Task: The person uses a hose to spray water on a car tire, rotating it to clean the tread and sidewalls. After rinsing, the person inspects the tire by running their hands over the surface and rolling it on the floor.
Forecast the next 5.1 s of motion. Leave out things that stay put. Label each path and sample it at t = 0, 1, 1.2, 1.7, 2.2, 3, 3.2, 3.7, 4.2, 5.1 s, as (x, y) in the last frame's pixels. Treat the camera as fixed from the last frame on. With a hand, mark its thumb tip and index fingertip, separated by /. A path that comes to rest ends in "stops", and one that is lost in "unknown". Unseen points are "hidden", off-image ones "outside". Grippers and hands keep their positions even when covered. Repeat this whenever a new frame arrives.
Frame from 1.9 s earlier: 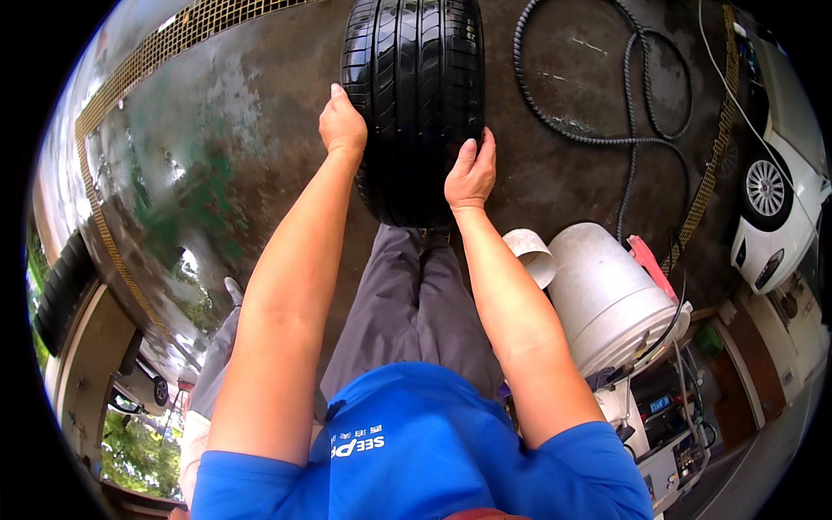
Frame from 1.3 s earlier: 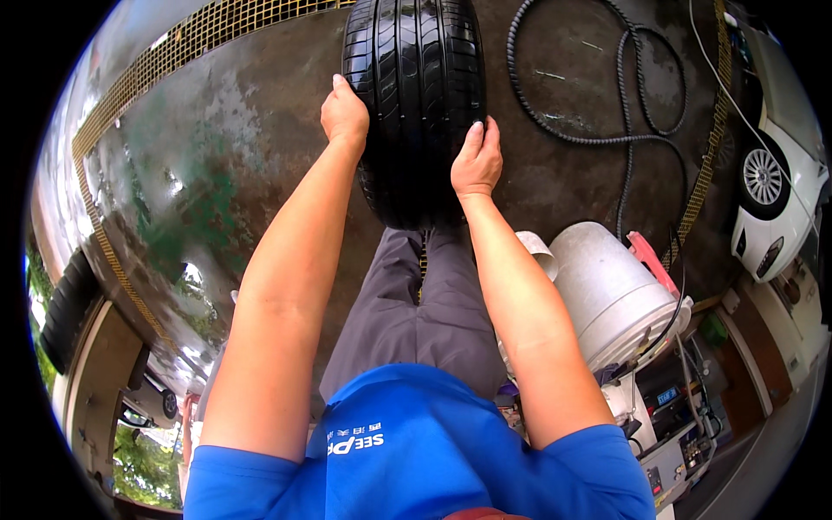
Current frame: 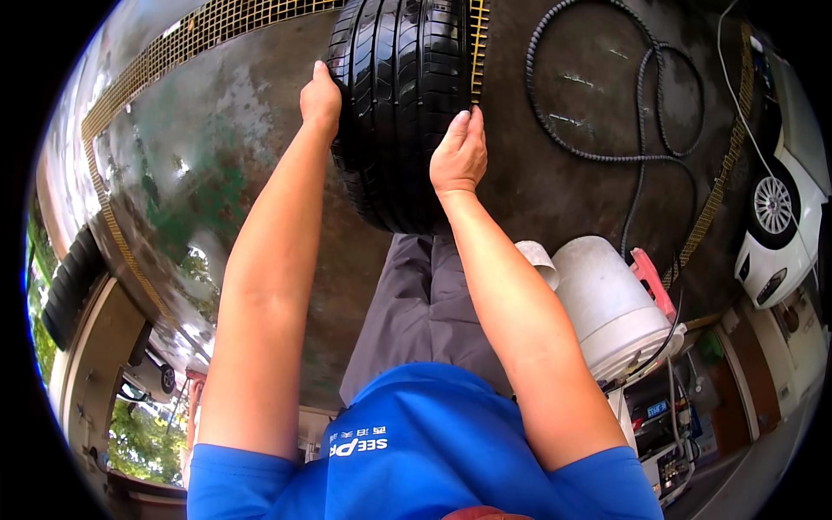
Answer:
black car tire on wheel: (399, 112) (432, 81) (434, 71) (417, 64) (413, 66) (420, 77) (425, 74) (421, 78) (406, 79) (400, 85)
left hand: (319, 62)/(327, 84) (372, 73)/(348, 77) (369, 55)/(346, 61) (336, 32)/(326, 44) (334, 34)/(326, 45) (348, 39)/(338, 47) unknown
right hand: (461, 112)/(476, 106) (507, 63)/(503, 68) (529, 91)/(511, 79) (468, 138)/(483, 124) (465, 141)/(480, 126) (481, 148)/(492, 130) (493, 137)/(496, 123) (484, 86)/(488, 74) (466, 85)/(475, 75) (451, 88)/(463, 74)

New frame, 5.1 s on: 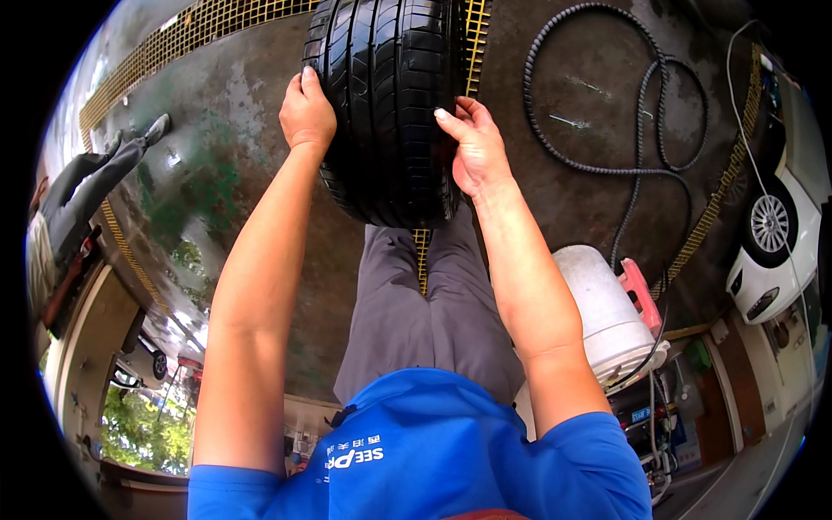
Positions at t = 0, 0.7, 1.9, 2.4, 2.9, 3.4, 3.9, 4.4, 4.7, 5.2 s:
black car tire on wheel: (386, 107) (392, 104) (401, 102) (408, 103) (409, 99) (394, 89) (405, 94) (431, 122) (431, 118) (421, 109)
left hand: (308, 68)/(303, 72) (319, 66)/(311, 70) (330, 61)/(321, 66) (339, 63)/(329, 69) (337, 53)/(327, 62) (316, 47)/(313, 53) (311, 102)/(309, 103) (391, 92)/(367, 54) (390, 84)/(373, 54) (409, 73)/(392, 40)
right hand: (436, 114)/(452, 96) (447, 112)/(464, 96) (464, 109)/(476, 98) (482, 105)/(496, 91) (514, 110)/(512, 108) (395, 125)/(476, 97) (422, 139)/(480, 87) (461, 146)/(478, 87) (459, 128)/(475, 75) (467, 94)/(477, 73)

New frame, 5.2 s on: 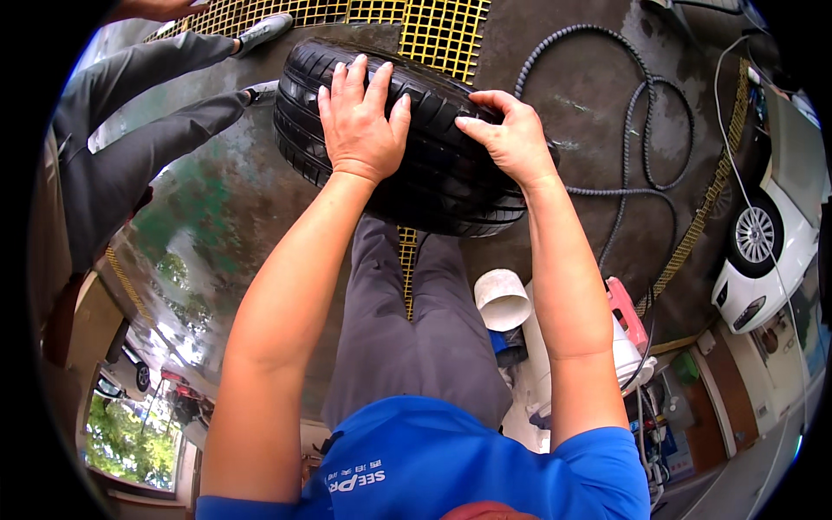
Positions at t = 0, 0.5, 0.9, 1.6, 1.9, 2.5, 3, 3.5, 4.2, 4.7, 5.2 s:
black car tire on wheel: (415, 136) (414, 141) (415, 142) (413, 142) (414, 142) (418, 139) (418, 140) (405, 137) (399, 142) stops
right hand: (461, 122)/(471, 100) (481, 112)/(480, 104) (469, 119)/(471, 107) (474, 119)/(478, 108) (492, 114)/(488, 110) (470, 118)/(475, 98) (467, 121)/(463, 101) (442, 94)/(449, 88) (443, 124)/(447, 98) (440, 121)/(450, 86) (445, 114)/(455, 82)

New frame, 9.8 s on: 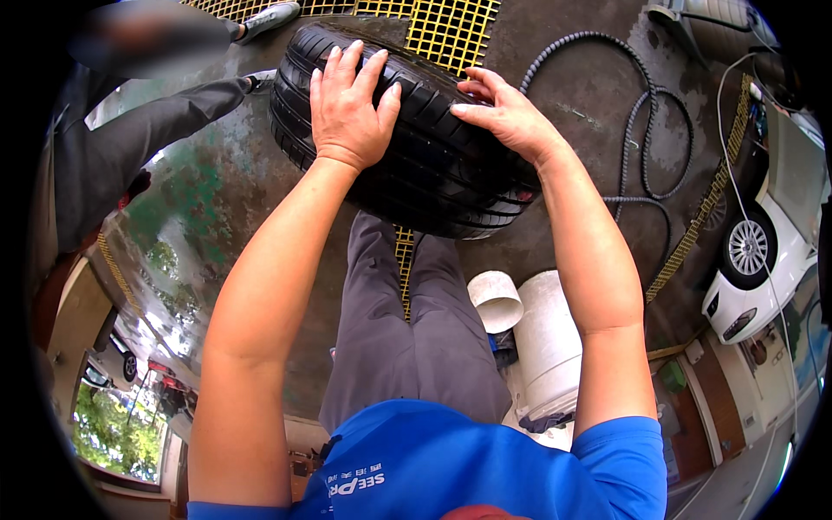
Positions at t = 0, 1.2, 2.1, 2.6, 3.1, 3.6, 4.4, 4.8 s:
black car tire on wheel: (406, 131) (407, 135) (416, 143) (422, 151) (423, 162) (413, 169) (415, 164) (419, 148)
right hand: (453, 111)/(467, 69) (460, 114)/(472, 74) (469, 129)/(480, 88) (470, 154)/(490, 107) (460, 197)/(479, 159) (452, 207)/(471, 169) (448, 183)/(476, 133) (458, 157)/(488, 101)

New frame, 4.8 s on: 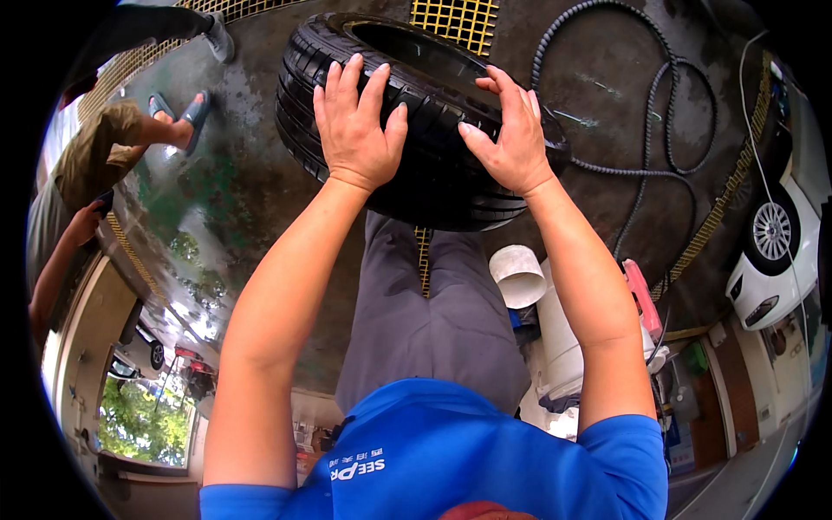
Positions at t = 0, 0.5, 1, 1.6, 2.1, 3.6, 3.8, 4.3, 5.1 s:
black car tire on wheel: (421, 122) (426, 108) (447, 104) (489, 125) (505, 130) (471, 125) (465, 124) (433, 95) (425, 87)
left hand: (401, 107)/(387, 67) (412, 87)/(399, 46) (418, 68)/(404, 29) (481, 96)/(465, 50) (511, 105)/(490, 59) (470, 100)/(458, 60) (450, 119)/(456, 69) (417, 124)/(422, 90) (412, 116)/(409, 86)
right hand: (465, 130)/(492, 70) (481, 96)/(499, 51) (497, 78)/(518, 37) (532, 84)/(560, 53) (549, 92)/(578, 65) (521, 93)/(549, 57) (517, 106)/(544, 68) (519, 140)/(558, 92) (509, 137)/(545, 83)

